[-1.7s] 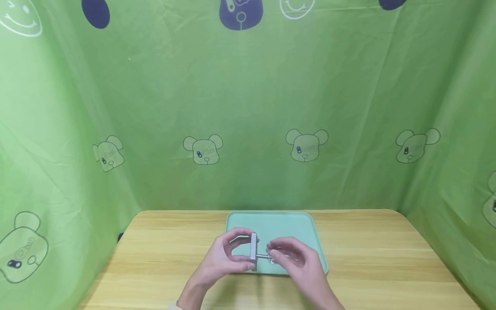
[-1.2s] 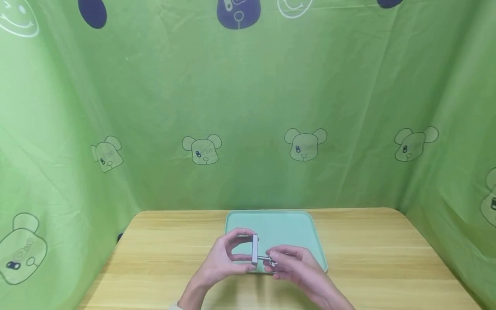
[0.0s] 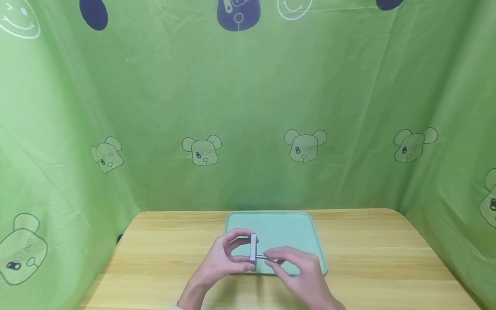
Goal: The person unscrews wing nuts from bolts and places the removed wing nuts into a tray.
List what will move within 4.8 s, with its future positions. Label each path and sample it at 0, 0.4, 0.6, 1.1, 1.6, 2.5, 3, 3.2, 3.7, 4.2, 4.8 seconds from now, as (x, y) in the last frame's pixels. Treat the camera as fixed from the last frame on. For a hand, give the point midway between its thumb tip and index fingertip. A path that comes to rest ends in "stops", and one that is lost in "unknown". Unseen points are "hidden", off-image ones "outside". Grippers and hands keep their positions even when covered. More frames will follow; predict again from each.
right hand: (278, 257) (281, 264) (281, 264) (279, 253) (282, 249) (281, 258) (281, 256) (279, 257) (283, 263) (282, 252) (288, 244)

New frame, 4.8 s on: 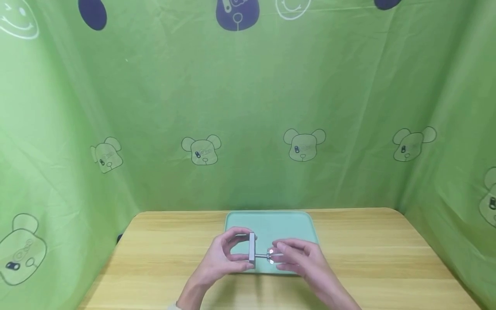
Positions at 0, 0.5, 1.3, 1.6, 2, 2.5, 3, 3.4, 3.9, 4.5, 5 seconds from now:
right hand: (287, 243) (281, 255) (280, 255) (280, 257) (279, 258) (286, 243) (282, 254) (281, 258) (280, 255) (281, 260) (285, 245)

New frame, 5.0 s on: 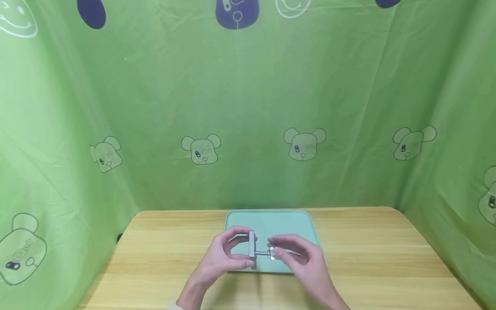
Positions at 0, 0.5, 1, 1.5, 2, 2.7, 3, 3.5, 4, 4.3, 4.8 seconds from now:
right hand: (285, 244) (282, 251) (281, 256) (280, 255) (281, 258) (284, 244) (285, 247) (284, 254) (281, 254) (281, 256) (279, 259)

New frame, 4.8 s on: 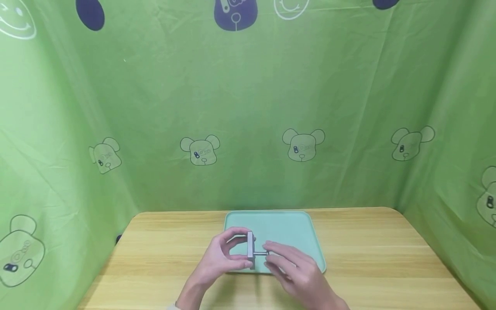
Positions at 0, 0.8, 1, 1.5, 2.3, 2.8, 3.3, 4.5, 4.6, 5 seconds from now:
right hand: (278, 259) (282, 251) (282, 253) (281, 253) (281, 262) (282, 251) (284, 250) (280, 255) (280, 255) (282, 261)

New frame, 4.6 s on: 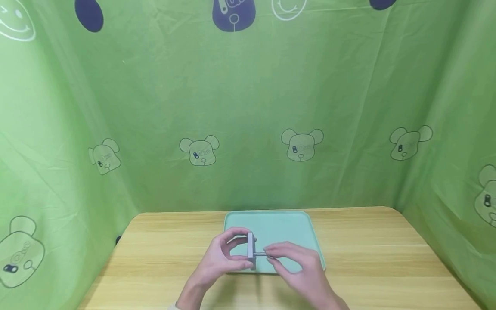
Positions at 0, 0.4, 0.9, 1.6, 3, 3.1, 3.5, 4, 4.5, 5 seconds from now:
right hand: (279, 254) (281, 260) (279, 250) (282, 255) (280, 259) (279, 259) (284, 246) (284, 252) (283, 256) (279, 255)

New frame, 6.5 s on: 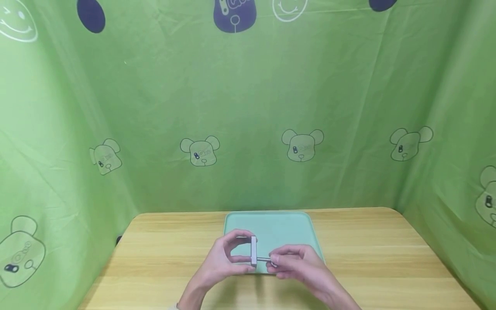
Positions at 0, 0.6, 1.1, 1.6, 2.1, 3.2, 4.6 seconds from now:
right hand: (283, 256) (279, 256) (280, 261) (285, 244) (283, 256) (279, 257) (283, 258)

